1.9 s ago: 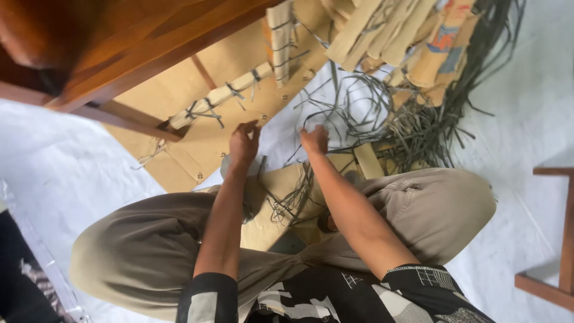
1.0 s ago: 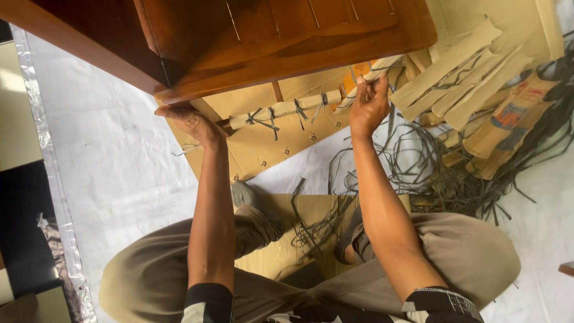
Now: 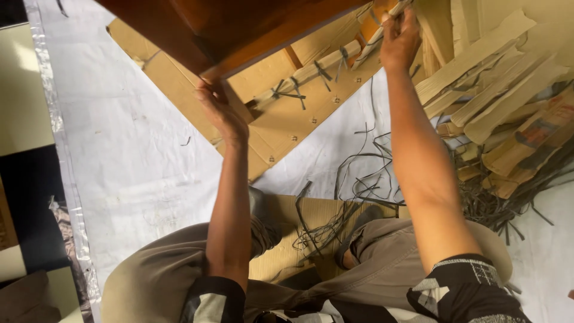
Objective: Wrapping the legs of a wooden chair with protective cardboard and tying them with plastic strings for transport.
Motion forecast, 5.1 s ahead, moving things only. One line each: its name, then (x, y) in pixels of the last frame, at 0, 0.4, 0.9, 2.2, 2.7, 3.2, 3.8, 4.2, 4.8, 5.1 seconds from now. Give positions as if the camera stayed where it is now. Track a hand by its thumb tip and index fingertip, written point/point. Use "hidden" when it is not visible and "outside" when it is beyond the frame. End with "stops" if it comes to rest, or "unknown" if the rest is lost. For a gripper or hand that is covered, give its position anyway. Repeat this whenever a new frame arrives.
wooden chair: (247, 31) (262, 42) (285, 42) stops
large flat cardboard sheet: (256, 94) (245, 101) (250, 96) stops
curled cardboard strip: (511, 100) (511, 100) (511, 100) (511, 100) outside (477, 149) (377, 136) (340, 128) (310, 121) (311, 121)
left hand: (197, 92)/(218, 78) (253, 118)/(249, 102) (311, 116)/(297, 100) (381, 200)/(379, 176) (391, 199)/(397, 190) (372, 159)/(373, 163) (342, 160)/(348, 143) (313, 145)/(316, 141) (293, 132)/(293, 127) (305, 140)/(292, 113)
right hand: (385, 15)/(397, 12) (395, 9)/outside (340, 100)/(337, 93) (460, 149)/(466, 146) (473, 145)/(484, 133) (389, 169)/(391, 168) (330, 184)/(327, 179) (321, 151)/(328, 141) (311, 129)/(324, 111) (307, 131)/(325, 111)

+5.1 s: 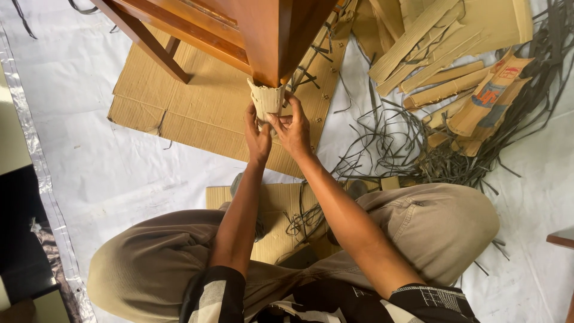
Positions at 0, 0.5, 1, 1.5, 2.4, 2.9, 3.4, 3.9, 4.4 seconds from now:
black plastic string: hidden hidden hidden hidden (332, 170) (330, 148) (345, 152) (353, 126) (301, 81)
left hand: (272, 124)/(256, 99) (283, 115)/(259, 92) (281, 119)/(259, 100) (281, 123)/(249, 111) (323, 171)/(322, 168) (325, 144)/(328, 147) (343, 158)/(341, 157) (323, 145)/(322, 146) (286, 106)/(244, 90)
right hand: (269, 114)/(284, 92) (269, 106)/(285, 88) (264, 116)/(284, 97) (278, 121)/(296, 100) (337, 151)/(344, 145) (329, 151)/(326, 154) (352, 150)/(351, 151) (352, 131)/(353, 127) (302, 93)/(304, 85)

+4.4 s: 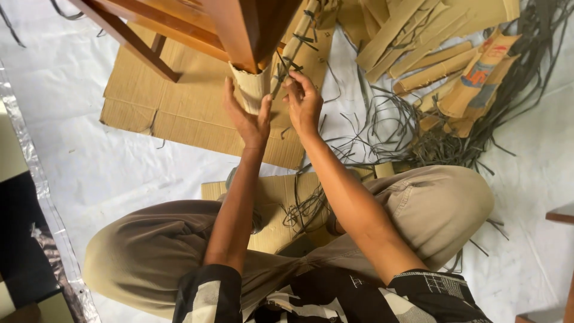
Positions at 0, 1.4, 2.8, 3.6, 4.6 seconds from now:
black plastic string: (285, 68) (216, 84) (269, 100) (259, 98) (263, 99)
left hand: (271, 94)/(228, 80) (232, 76)/(230, 74) (266, 84)/(262, 87) (264, 93)/(263, 92) (267, 105)/(269, 107)
right hand: (287, 81)/(288, 73) (245, 85)/(256, 66) (278, 95)/(276, 95) (270, 102)/(265, 103) (262, 94)/(263, 95)

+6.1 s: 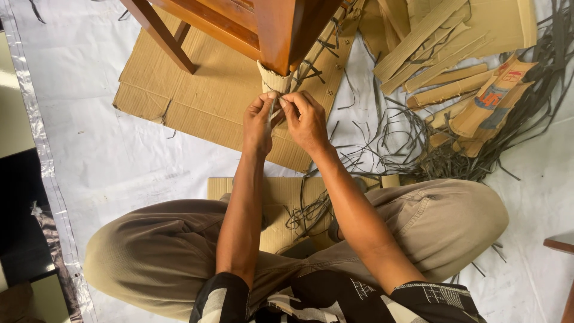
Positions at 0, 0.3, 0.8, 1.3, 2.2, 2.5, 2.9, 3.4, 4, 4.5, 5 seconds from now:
black plastic string: (274, 103) (270, 87) (276, 93) (278, 91) (278, 88) (278, 90) (277, 94) stops
left hand: (272, 93)/(278, 97) (273, 97)/(276, 100) (282, 107)/(274, 111) (266, 94)/(265, 108) (255, 83)/(262, 90) (258, 88)/(264, 100) (277, 100)/(279, 114) (262, 95)/(278, 93) (279, 98)/(279, 94) (278, 97)/(278, 95) (277, 96)/(275, 92)
right hand: (283, 100)/(282, 100) (284, 100)/(283, 97) (286, 101)/(283, 99) (294, 98)/(288, 93) (300, 90)/(299, 91) (296, 97)/(294, 97) (289, 104)/(282, 98) (284, 98)/(281, 97) (286, 99)/(290, 97) (286, 98)/(280, 95) (284, 104)/(282, 99)

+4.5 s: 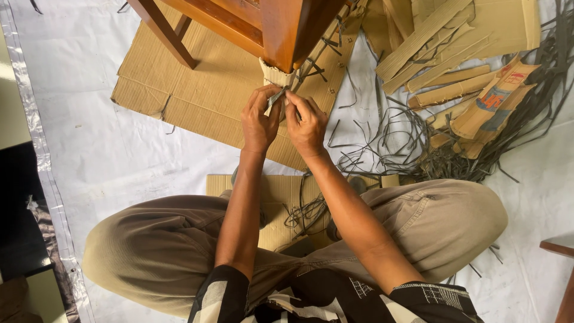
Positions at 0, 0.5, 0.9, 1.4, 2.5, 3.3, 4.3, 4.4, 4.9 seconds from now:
left hand: (282, 96)/(281, 93) (281, 94)/(278, 90) (282, 98)/(280, 95) (274, 89)/(274, 89) (279, 89)/(279, 88) (285, 103)/(277, 109) (315, 168)/(312, 166) stops
right hand: (290, 97)/(284, 94) (287, 102)/(285, 98) (286, 104)/(283, 98) (283, 102)/(284, 98) (287, 110)/(284, 111) (300, 133)/(299, 128) (350, 157)/(347, 152) (351, 157)/(350, 153) (377, 149)/(381, 142)

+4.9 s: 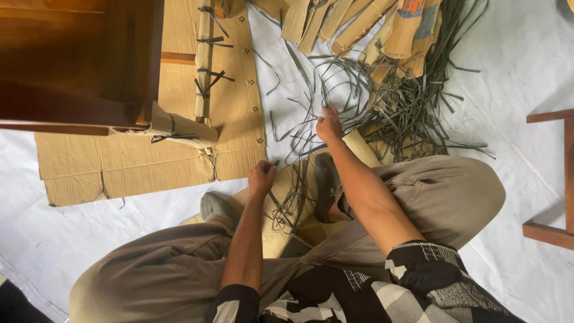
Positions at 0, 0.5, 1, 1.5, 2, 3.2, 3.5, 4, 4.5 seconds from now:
black plastic string: (273, 165) (271, 153) (244, 148) (223, 156) (215, 150) (175, 133) (188, 153) (195, 146) (209, 150)
left hand: (276, 169)/(272, 168) (272, 156)/(271, 156) (248, 149)/(246, 148) (239, 165)/(239, 166) (204, 152)/(213, 158) (155, 138)/(161, 140) (166, 148)/(172, 146) (193, 144)/(195, 144) (203, 143)/(203, 145)
right hand: (320, 118)/(322, 108) (291, 134)/(287, 122) (255, 151)/(257, 153) (219, 151)/(217, 151) (224, 147)/(230, 149) (194, 118)/(196, 120) (207, 133)/(206, 134) (204, 143)/(205, 145) (209, 144)/(212, 146)

